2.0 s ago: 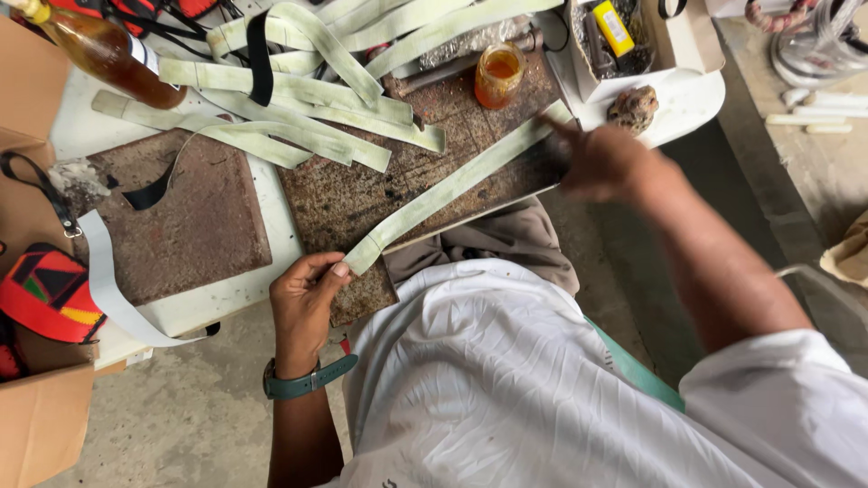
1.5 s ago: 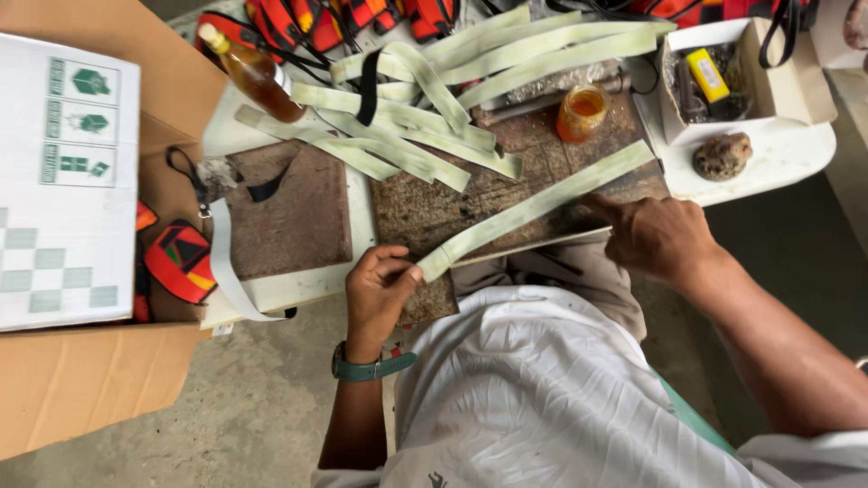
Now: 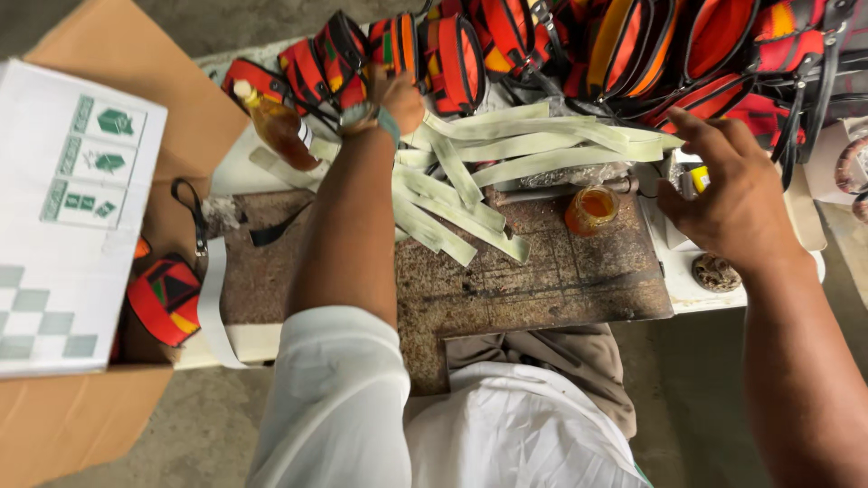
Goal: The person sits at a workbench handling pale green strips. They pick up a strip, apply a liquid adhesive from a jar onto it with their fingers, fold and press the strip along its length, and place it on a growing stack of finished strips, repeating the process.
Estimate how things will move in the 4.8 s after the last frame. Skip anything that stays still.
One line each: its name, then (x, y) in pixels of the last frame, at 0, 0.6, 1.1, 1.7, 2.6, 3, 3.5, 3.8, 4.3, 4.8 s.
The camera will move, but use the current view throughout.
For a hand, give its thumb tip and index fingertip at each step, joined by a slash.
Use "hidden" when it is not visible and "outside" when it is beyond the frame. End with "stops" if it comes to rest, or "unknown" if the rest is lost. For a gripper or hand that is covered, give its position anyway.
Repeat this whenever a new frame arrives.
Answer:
pale green strip: (542, 131) (531, 116) stops
pale grey-green strip with black backing: (210, 309) (210, 309) (217, 271) (393, 261) (567, 289) (526, 319) (536, 300) (549, 320) (552, 309) (545, 309)
small red fabric scrap: hidden hidden hidden hidden hidden (505, 324) (517, 257) (535, 257) (534, 275) (534, 269)
left hand: (413, 92)/(408, 81) (394, 188)/(390, 180) (220, 289)/(176, 274) (366, 305)/(370, 292) (496, 331)/(491, 293) (524, 320)/(531, 288) (524, 287)/(517, 262) (526, 280)/(527, 269) (524, 290)/(524, 265) (523, 275)/(527, 265)
right hand: (661, 188)/(675, 111) (644, 270)/(658, 225) (617, 268)/(620, 237) (527, 315)/(560, 230) (608, 314)/(622, 225) (547, 352)/(555, 230) (523, 309)/(565, 210) (552, 299)/(589, 218) (552, 292)/(597, 214) (539, 301)/(580, 228)

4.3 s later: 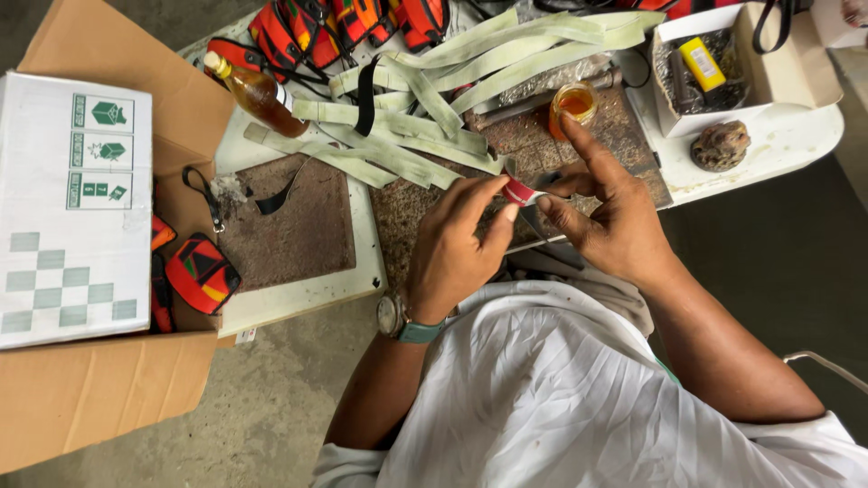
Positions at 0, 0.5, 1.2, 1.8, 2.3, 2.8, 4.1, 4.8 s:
pale grey-green strip with black backing: (542, 224) (537, 226) (568, 232) (553, 235) (552, 234) (550, 218) (519, 225) (594, 175)
small red fabric scrap: (519, 192) (521, 189) (505, 173) (519, 182) (516, 198) (457, 165) hidden hidden
left hand: (508, 208)/(504, 182) (511, 197)/(513, 186) (477, 181)/(475, 172) (518, 196)/(516, 185) (508, 196)/(504, 191) (429, 175)/(425, 172) (510, 279)/(485, 220) (598, 218)/(594, 180)
right hand: (544, 209)/(576, 117) (533, 221)/(556, 133) (561, 185)/(610, 99) (543, 199)/(573, 122) (547, 198)/(580, 118) (556, 206)/(564, 133) (537, 229)/(536, 118) (627, 191)/(654, 34)

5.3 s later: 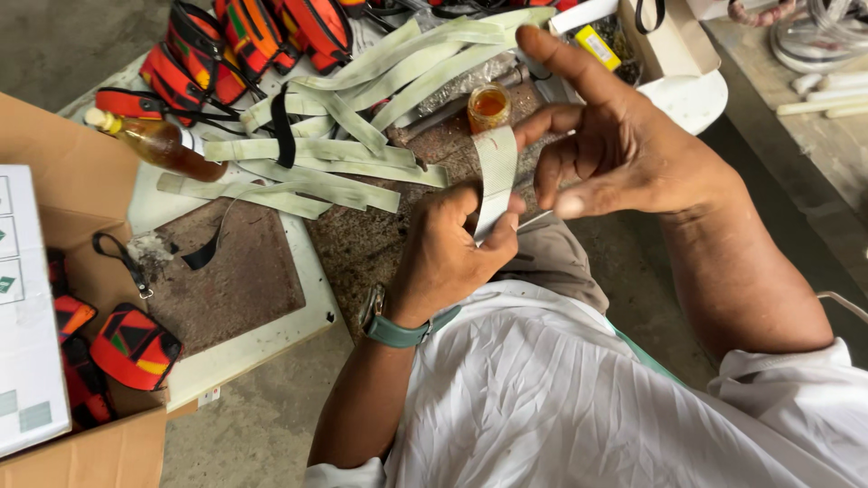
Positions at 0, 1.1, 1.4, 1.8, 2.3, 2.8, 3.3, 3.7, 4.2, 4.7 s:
pale grey-green strip with black backing: (495, 183) (468, 216) (462, 221) stops
left hand: (513, 216)/(506, 200) (384, 278)/(381, 268) (385, 296)/(369, 276) (381, 297)/(370, 279) (373, 299)/(361, 284) (374, 300)/(364, 287) (370, 299)/(362, 287) (363, 293)/(362, 286) (371, 294)/(370, 288) (368, 289)/(363, 284)
right hand: (568, 203)/(534, 45) (563, 98)/(521, 78) (533, 97)/(489, 113) (568, 122)/(517, 111) (572, 208)/(557, 133) (589, 202)/(566, 118) (595, 206)/(553, 142) (571, 207)/(528, 160) (538, 105)/(494, 112) (583, 197)/(548, 100)

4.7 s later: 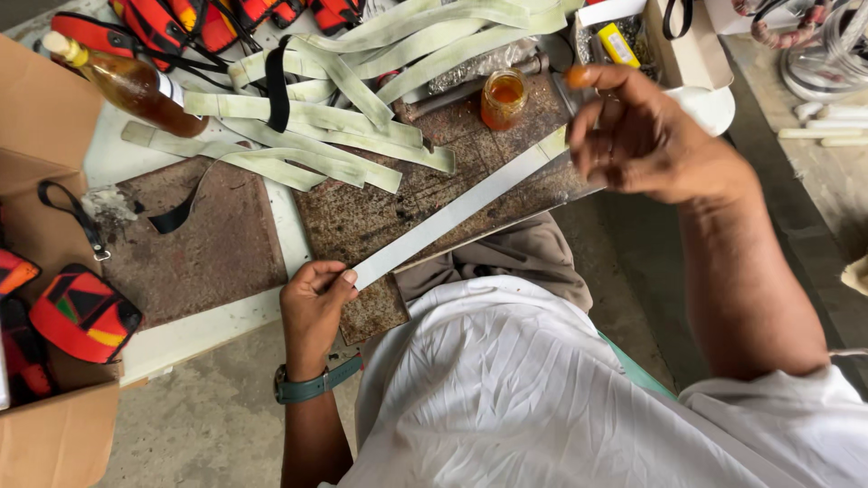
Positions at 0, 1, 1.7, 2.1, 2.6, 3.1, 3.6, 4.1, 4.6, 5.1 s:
left hand: (350, 271)/(344, 265) (354, 267)/(343, 259) (359, 272)/(349, 260) (358, 273)/(345, 260) (341, 260)/(339, 258) (319, 273)/(321, 271) (299, 278)/(305, 277) (307, 283)/(306, 282) (314, 283)/(313, 283) (305, 284)/(304, 282)
right hand: (591, 200)/(571, 95) (528, 244)/(514, 160) (540, 103)/(505, 92) (565, 137)/(528, 114) (487, 281)/(456, 199) (435, 312)/(382, 246) (455, 308)/(416, 232) (544, 107)/(537, 80) (531, 142)/(529, 92) (462, 298)/(434, 207)

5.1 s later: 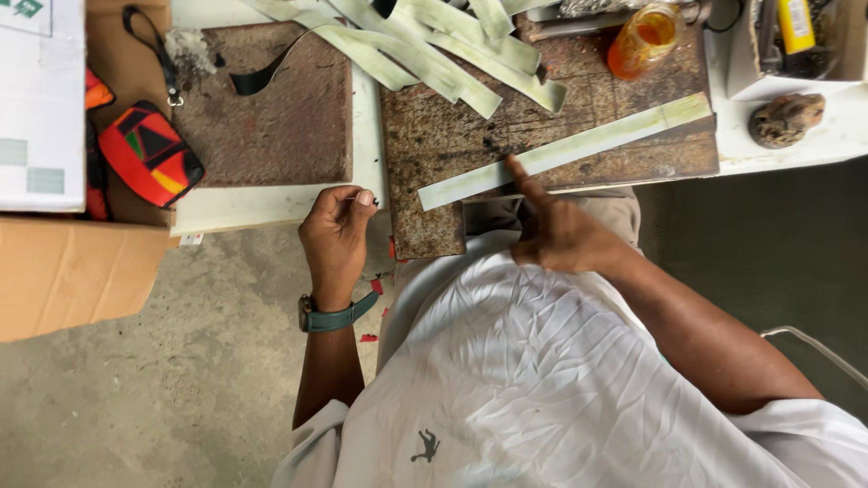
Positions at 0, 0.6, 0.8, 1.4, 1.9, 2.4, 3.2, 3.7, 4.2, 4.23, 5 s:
left hand: (366, 193)/(362, 191) (364, 193)/(361, 193) (363, 194)/(359, 194) (398, 182)/(390, 176) (431, 199)/(418, 189) (421, 203)/(407, 186) (418, 201)/(402, 186) stops
right hand: (519, 254)/(518, 151) (473, 265)/(426, 187) (477, 265)/(428, 190) (479, 230)/(431, 191) (692, 66)/(651, 32) (710, 97)/(663, 67) (605, 231)/(621, 129) (591, 218)/(593, 145) (633, 84)/(642, 55) (635, 81)/(643, 53) (553, 255)/(566, 153)

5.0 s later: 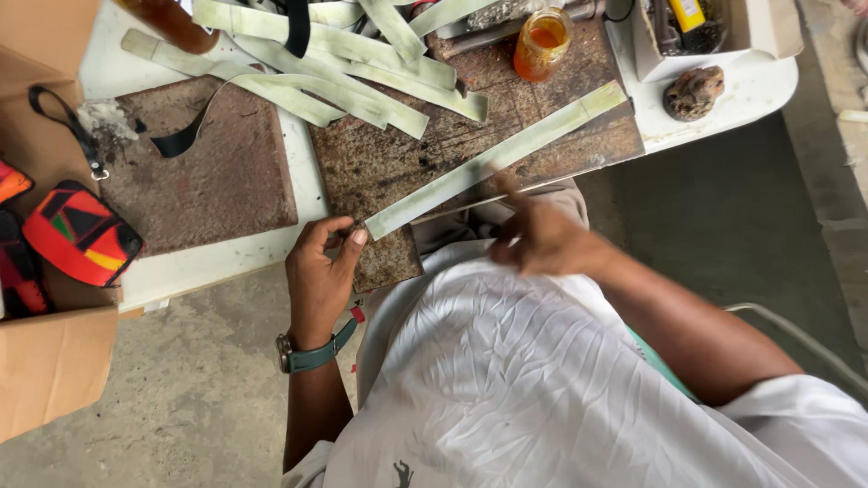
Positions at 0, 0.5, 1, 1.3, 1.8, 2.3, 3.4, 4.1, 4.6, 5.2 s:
left hand: (363, 232)/(346, 219) (364, 229)/(350, 217) (357, 233)/(343, 219) (356, 234)/(340, 221) (357, 233)/(343, 220) (352, 227)/(340, 216) (344, 232)/(331, 223) (343, 221)/(331, 213) (381, 225)/(364, 211) (377, 223)/(365, 218)
right hand: (506, 257)/(501, 156) (507, 239)/(492, 155) (592, 69)/(553, 41) (601, 53)/(550, 28) (536, 243)/(508, 159) (459, 284)/(418, 213) (572, 60)/(578, 46) (441, 273)/(384, 199) (522, 217)/(472, 150) (600, 173)/(556, 101)

